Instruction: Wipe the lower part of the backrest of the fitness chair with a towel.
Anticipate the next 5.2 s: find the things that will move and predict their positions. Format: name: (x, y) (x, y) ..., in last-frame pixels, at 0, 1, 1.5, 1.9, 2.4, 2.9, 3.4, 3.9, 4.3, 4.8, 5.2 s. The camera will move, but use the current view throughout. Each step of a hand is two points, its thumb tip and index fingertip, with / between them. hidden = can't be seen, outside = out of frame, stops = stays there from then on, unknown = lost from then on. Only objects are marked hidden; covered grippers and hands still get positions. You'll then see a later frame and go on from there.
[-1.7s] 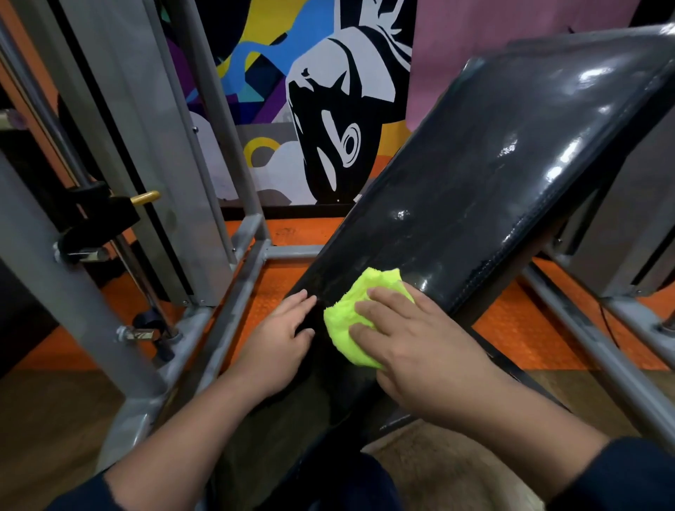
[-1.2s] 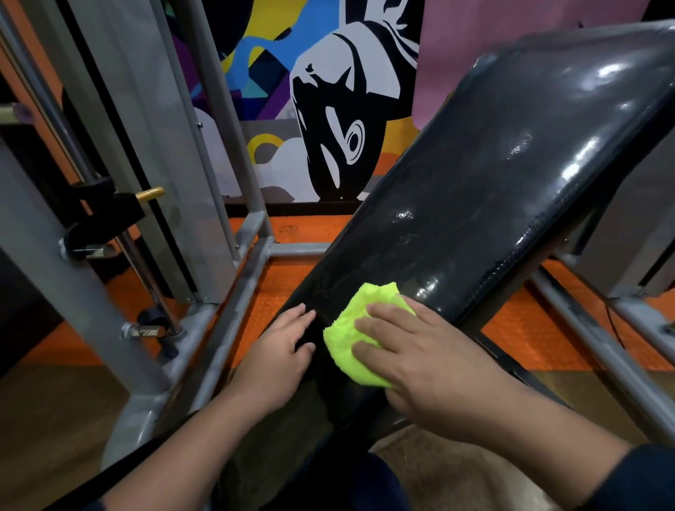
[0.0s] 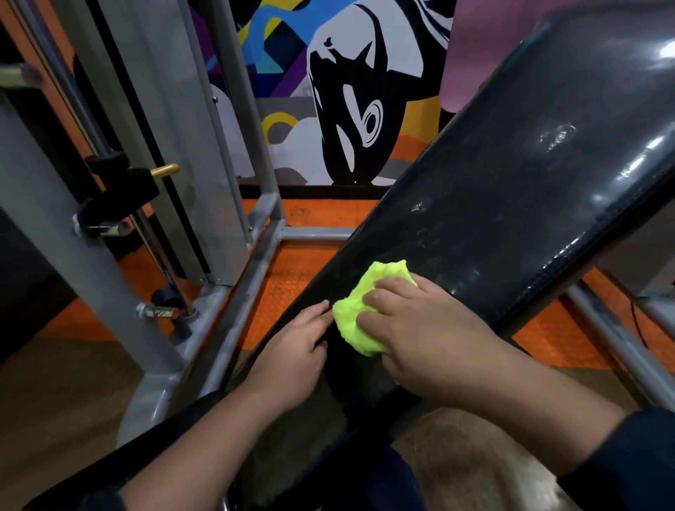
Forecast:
neon yellow-green towel: (372, 306) (346, 292) (343, 277) (330, 285) (321, 278) (321, 273) (315, 283) (307, 280) (301, 289) (303, 290) (305, 315)
left hand: (317, 342)/(340, 302) (313, 348)/(342, 316) (313, 342)/(321, 309) (304, 346)/(311, 317) (299, 347)/(312, 316) (299, 348)/(310, 315) (299, 348)/(312, 316) (300, 346)/(311, 316) (299, 350)/(312, 316) (282, 364)/(294, 337) (283, 375)/(301, 346)
right hand: (381, 343)/(372, 331) (345, 334)/(343, 318) (333, 311)/(327, 288) (328, 316)/(319, 293) (316, 304)/(307, 286) (317, 291)/(308, 273) (315, 299)/(305, 284) (300, 295)/(292, 279) (299, 298)/(292, 287) (299, 320)/(288, 297) (310, 341)/(295, 322)

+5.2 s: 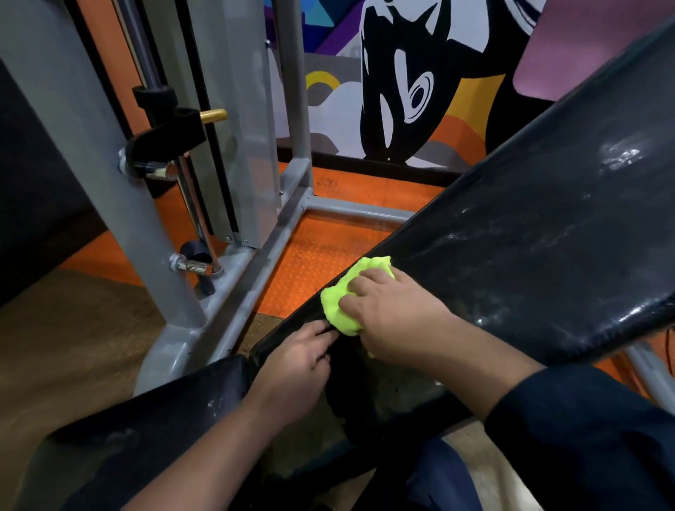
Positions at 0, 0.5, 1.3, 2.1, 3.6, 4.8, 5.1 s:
neon yellow-green towel: (356, 295) (364, 311) (375, 332) (382, 355) (360, 389) (351, 358) (350, 340)
left hand: (325, 354)/(344, 326) (325, 357)/(344, 331) (317, 359)/(341, 325) (316, 356)/(338, 322) (303, 381)/(317, 341) (296, 393)/(325, 350) (298, 394)/(322, 351)
right hand: (359, 324)/(343, 300) (365, 346)/(350, 323) (390, 381)/(375, 368) (404, 404)/(386, 391) (384, 436)/(365, 425) (365, 396)/(351, 384) (357, 374)/(342, 358)

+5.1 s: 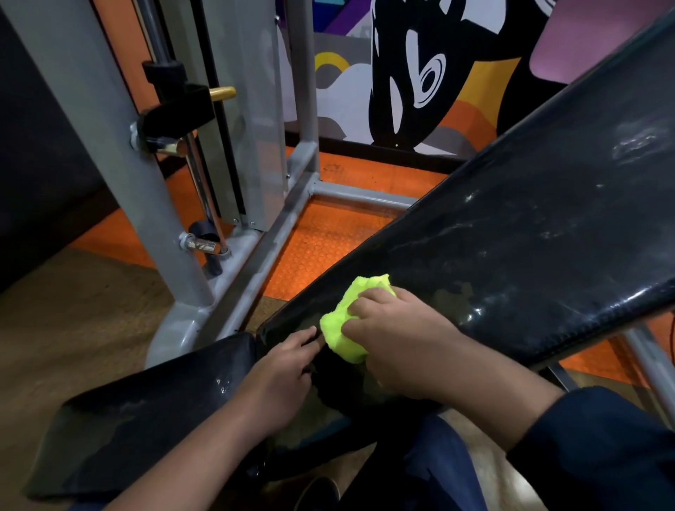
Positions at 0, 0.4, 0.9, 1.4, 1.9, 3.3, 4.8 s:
neon yellow-green towel: (356, 316) (347, 297) (337, 293) (324, 284) (321, 270) (310, 308) (325, 347)
left hand: (304, 368)/(328, 328) (300, 369)/(326, 324) (302, 367)/(327, 324) (308, 362)/(330, 325) (302, 367)/(329, 322) (285, 374)/(310, 348) (277, 397)/(316, 364)
right hand: (362, 349)/(348, 333) (349, 328)/(332, 311) (345, 312)/(329, 300) (329, 304)/(313, 287) (320, 284)/(307, 269) (315, 329)/(301, 314) (327, 392)/(317, 375)

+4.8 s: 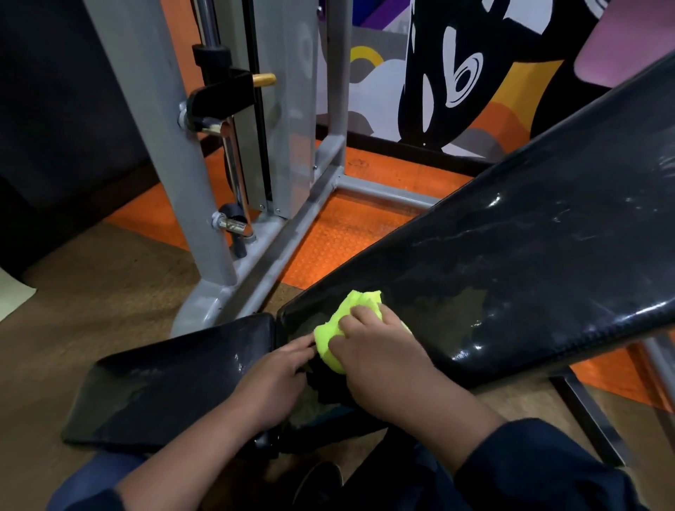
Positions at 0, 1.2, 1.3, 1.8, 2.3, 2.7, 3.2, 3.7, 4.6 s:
neon yellow-green towel: (348, 330) (345, 374) (342, 396) (335, 373) (321, 379) (320, 356) (329, 332) (329, 321) (328, 289)
left hand: (297, 373)/(337, 346) (293, 373)/(324, 339) (291, 374)/(324, 339) (290, 376)/(311, 340) (272, 385)/(281, 351) (276, 395)/(286, 358) (273, 397)/(288, 358) (272, 393)/(288, 358) (267, 389)/(289, 358)
right hand: (348, 372)/(338, 356) (351, 422)/(343, 407) (354, 440)/(348, 430) (344, 424)/(332, 402) (336, 420)/(327, 404) (324, 394)/(313, 372) (328, 361)/(317, 347) (330, 346)/(319, 333) (324, 302)/(318, 292)

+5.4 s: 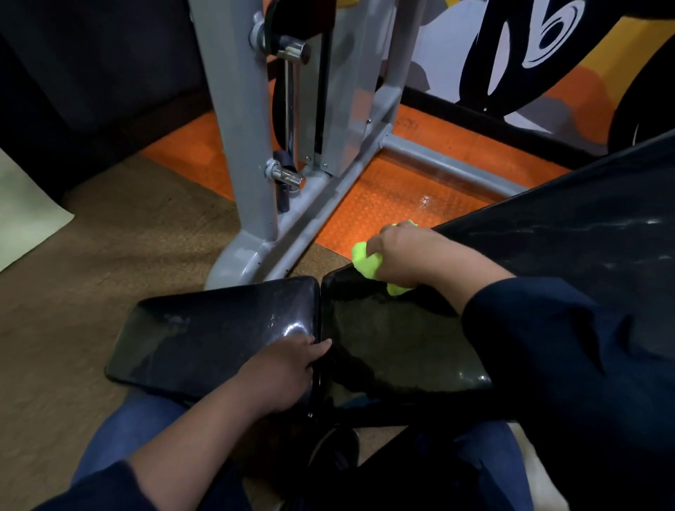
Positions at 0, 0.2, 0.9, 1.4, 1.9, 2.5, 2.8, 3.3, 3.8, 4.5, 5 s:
neon yellow-green towel: (381, 257) (380, 246) (351, 273) (353, 280) (358, 302) (359, 334) (359, 347) (354, 387) (344, 395) (326, 395) (331, 358)
left hand: (311, 360)/(335, 331) (311, 363)/(333, 332) (310, 363)/(332, 332) (309, 366)/(334, 335) (308, 369)/(335, 347) (307, 369)/(331, 346) (304, 369)/(334, 337) (301, 366)/(329, 331) (305, 372)/(327, 338) (281, 377)/(305, 355) (281, 375)/(308, 348)
right hand: (383, 265)/(367, 249) (376, 257)/(364, 240) (348, 285)/(342, 274) (351, 307)/(338, 288) (356, 331)/(342, 311) (362, 367)/(345, 354) (360, 388)/(347, 371) (378, 438)/(366, 420) (347, 445)/(340, 427) (337, 433)/(325, 416) (321, 388)/(310, 365)

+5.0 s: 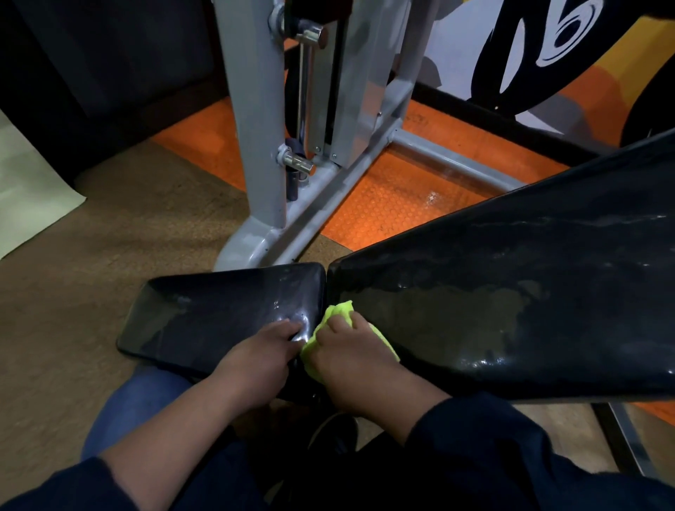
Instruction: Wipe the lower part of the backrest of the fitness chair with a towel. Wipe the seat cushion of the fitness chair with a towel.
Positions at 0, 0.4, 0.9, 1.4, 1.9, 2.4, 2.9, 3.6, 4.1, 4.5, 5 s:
neon yellow-green towel: (336, 339) (332, 330) (337, 303) (337, 286) (337, 280) (336, 258) (330, 262) (300, 265) (294, 268) (291, 270) (287, 301)
left hand: (287, 354)/(314, 330) (292, 352)/(312, 330) (285, 352)/(305, 333) (285, 353)/(308, 334) (285, 353)/(309, 336) (283, 353)/(308, 333) (281, 352)/(307, 333) (227, 347)/(238, 317) (237, 345)/(246, 303) stops
right hand: (325, 368)/(316, 345) (328, 356)/(322, 341) (326, 328)/(318, 316) (334, 306)/(327, 294) (333, 293)/(330, 283) (333, 273)/(327, 262) (325, 272)/(323, 259) (296, 287)/(294, 263) (295, 287)/(291, 265) (288, 296)/(285, 270) (292, 329)/(280, 292)

